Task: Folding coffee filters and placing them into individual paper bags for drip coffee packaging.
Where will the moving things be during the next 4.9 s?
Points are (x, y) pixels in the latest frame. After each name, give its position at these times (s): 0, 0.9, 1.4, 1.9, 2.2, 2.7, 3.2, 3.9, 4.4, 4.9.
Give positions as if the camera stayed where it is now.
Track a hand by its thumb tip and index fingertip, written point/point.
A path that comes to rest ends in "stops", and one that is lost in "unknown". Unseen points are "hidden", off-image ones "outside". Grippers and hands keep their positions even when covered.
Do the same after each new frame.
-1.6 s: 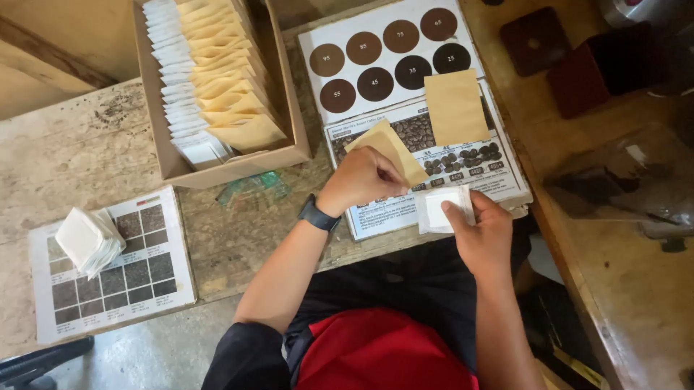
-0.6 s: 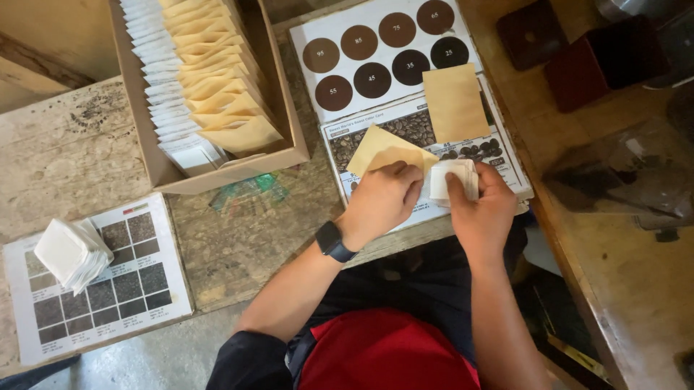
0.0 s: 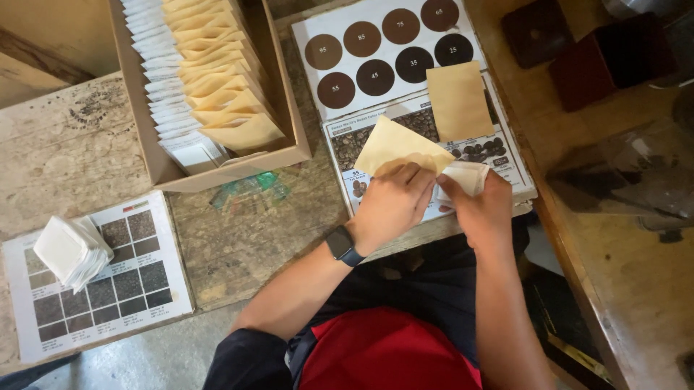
tan paper bag: (401, 152) (387, 158) (383, 153) (385, 151) (387, 148) (439, 129) (433, 142) (424, 152) (417, 154) (416, 147)
white drip coffee filter: (464, 180) (413, 207) (405, 208) (414, 203) (419, 199) (487, 179) (483, 182) (484, 177) (476, 181) (472, 190)
left hand: (430, 181)/(428, 182) (409, 141)/(432, 146) (409, 163)/(424, 140) (413, 170)/(428, 141) (412, 160)/(428, 152) (438, 179)/(427, 173) (439, 194)/(439, 190) (438, 189)/(429, 198) (441, 192)/(431, 192) (433, 187)/(425, 191)
right hand: (439, 174)/(449, 173) (415, 194)/(408, 188) (410, 193)/(403, 190) (417, 183)/(413, 188) (413, 183)/(418, 191) (455, 166)/(478, 156) (454, 169)/(477, 161) (458, 166)/(474, 164) (455, 173)/(466, 176) (448, 176)/(464, 180)

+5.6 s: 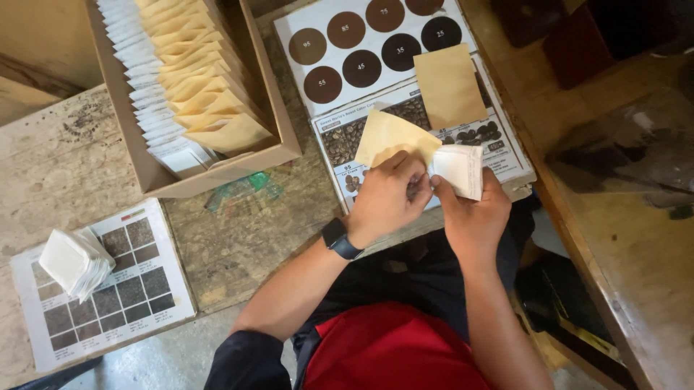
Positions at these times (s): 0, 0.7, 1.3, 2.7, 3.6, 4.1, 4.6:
tan paper bag: (396, 143) (394, 151) (395, 151) (414, 142) (403, 152) (400, 155) (400, 157)
white drip coffee filter: (458, 171) (456, 159) (456, 163) (468, 187) (460, 181) stops
right hand: (434, 177)/(454, 175) (439, 172)/(451, 176) (438, 183)/(453, 178) (442, 188)/(452, 187) (448, 184)/(456, 196) (447, 181)/(456, 191) (448, 181)/(458, 185)

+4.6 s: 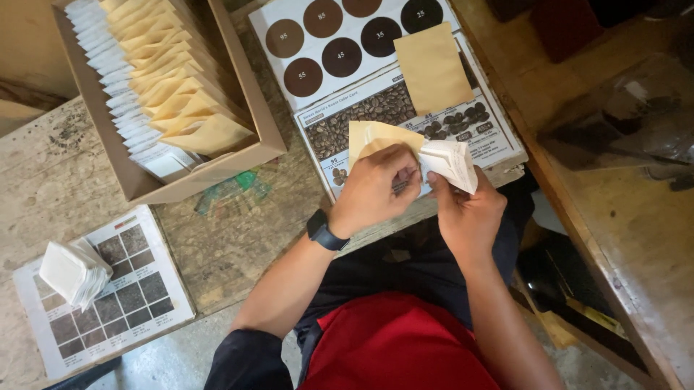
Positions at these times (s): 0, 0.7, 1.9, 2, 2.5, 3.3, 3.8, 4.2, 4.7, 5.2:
tan paper bag: (383, 147) (387, 143) (392, 140) (391, 140) (401, 128) (373, 144) (369, 143) (363, 139) (365, 137) (424, 98)
white drip coffee filter: (449, 165) (445, 168) (449, 172) (446, 175) (429, 186) (393, 206) (395, 209) (392, 209) (401, 199) (476, 162)
left hand: (421, 176)/(413, 178) (422, 173)/(414, 177) (422, 168)/(413, 174) (421, 165)/(409, 171) (415, 167)/(425, 163) (389, 159)/(413, 121) (389, 167)/(409, 117) (383, 161)/(412, 130) (403, 159)/(408, 136) (432, 175)/(405, 145)
right hand: (434, 169)/(445, 172) (430, 171)/(443, 189) (437, 166)/(452, 179) (434, 169)/(450, 180) (431, 165)/(427, 173) (402, 197)/(392, 195) (399, 194)/(391, 192) (398, 193)/(390, 191) (401, 179)/(400, 181) (449, 150)/(466, 154)

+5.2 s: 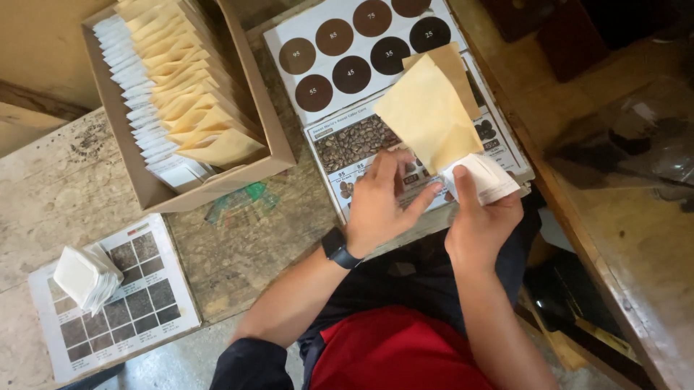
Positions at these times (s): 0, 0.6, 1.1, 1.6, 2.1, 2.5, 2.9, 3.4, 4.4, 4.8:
tan paper bag: (429, 115) (430, 120) (421, 122) (419, 122) (394, 135) (382, 153) (391, 153) (366, 151) (422, 121) (396, 134)
white drip coffee filter: (480, 178) (473, 184) (469, 183) (480, 183) (447, 195) (440, 199) (416, 198) (387, 207) (482, 173) (456, 177)
left hand: (437, 189)/(411, 160) (430, 181)/(421, 178) (416, 168)/(419, 179) (430, 176)/(408, 186) (417, 178)/(415, 176) (418, 181)/(421, 182) (386, 164)/(412, 185) (383, 166)/(403, 132) (426, 175)/(407, 182) (417, 180)/(413, 184)
right hand: (454, 166)/(471, 170) (447, 171)/(466, 167) (448, 169)/(468, 159) (449, 171)/(469, 181) (427, 182)/(444, 195) (428, 178)/(435, 185) (421, 180)/(417, 184) (398, 190)/(385, 194) (446, 161)/(462, 165) (435, 175)/(446, 170)

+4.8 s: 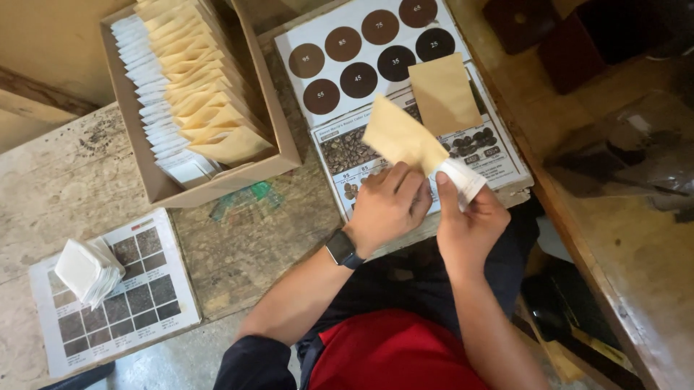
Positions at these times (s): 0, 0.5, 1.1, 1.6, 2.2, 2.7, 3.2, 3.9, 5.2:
tan paper bag: (403, 136) (395, 140) (400, 145) (374, 163) (406, 139) (388, 136) (394, 135) (395, 151) (413, 178)
white drip coffee filter: (461, 179) (441, 181) (431, 186) (396, 202) (446, 167) (429, 167) (441, 170) (426, 179) hidden
left hand: (422, 181)/(419, 185) (419, 177)/(414, 181) (405, 170)/(418, 167) (383, 159)/(408, 141) (434, 181)/(403, 160) (409, 180)/(404, 178) (420, 177)/(401, 174) (413, 193)/(402, 190) (422, 226)/(422, 232)
right hand: (440, 177)/(451, 173) (427, 177)/(430, 172) (438, 176)/(427, 169) (400, 190)/(399, 193) (439, 172)/(423, 186) (415, 166)/(409, 196) (437, 179)/(434, 213) (430, 192)/(415, 207) (445, 204)/(441, 213)

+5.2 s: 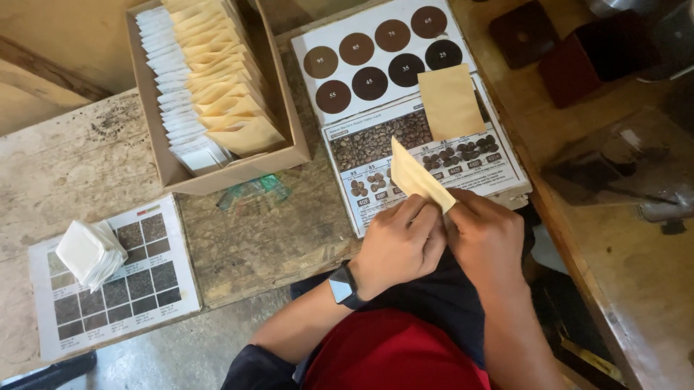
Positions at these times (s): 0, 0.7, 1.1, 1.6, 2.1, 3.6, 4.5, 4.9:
tan paper bag: (420, 180) (361, 223) (340, 171) (302, 110) (266, 126) (240, 142) stops
white drip coffee filter: (202, 155) (202, 155) (227, 154) (258, 154) (235, 156) (484, 183) (495, 172) (477, 167)
tan paper bag: (451, 102) (451, 102) (451, 102) (451, 102) (451, 102) (453, 99) (453, 95) (464, 98)
left hand: (432, 221)/(431, 227) (327, 228)/(313, 232) (243, 165)/(234, 148) (262, 179)/(258, 152) (226, 164)/(230, 154) (451, 142)/(449, 124) (441, 119)/(446, 118) (429, 110)/(433, 113)
right hand: (451, 204)/(446, 213) (346, 269)/(346, 193) (330, 165)/(330, 151) (277, 103)/(281, 88) (247, 117)/(243, 106) (491, 189)/(494, 203) (496, 173)/(498, 178) (477, 177)/(503, 158)

